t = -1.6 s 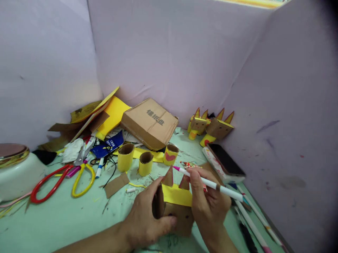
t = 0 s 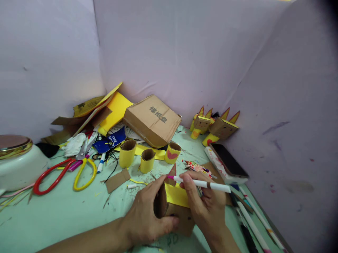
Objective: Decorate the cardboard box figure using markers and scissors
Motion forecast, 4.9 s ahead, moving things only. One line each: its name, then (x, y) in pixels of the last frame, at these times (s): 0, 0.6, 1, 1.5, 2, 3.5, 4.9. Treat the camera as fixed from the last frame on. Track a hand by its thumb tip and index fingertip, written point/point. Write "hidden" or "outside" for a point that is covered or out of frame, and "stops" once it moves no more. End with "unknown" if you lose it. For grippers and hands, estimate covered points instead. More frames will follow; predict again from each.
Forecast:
white marker with pink tip: (199, 183) (206, 184) (198, 184) (203, 183) (205, 183) (211, 181) (223, 191)
left hand: (174, 219)/(170, 175) (174, 219)/(172, 175) (175, 220)/(170, 175) (175, 220)/(170, 175) (174, 221)/(171, 176) (174, 220)/(173, 175) (175, 210)/(170, 173)
right hand: (186, 176)/(181, 180) (189, 174)/(184, 178) (183, 177)/(179, 182) (188, 175)/(184, 179) (189, 174)/(184, 177) (193, 171)/(188, 175) (211, 181)/(205, 179)

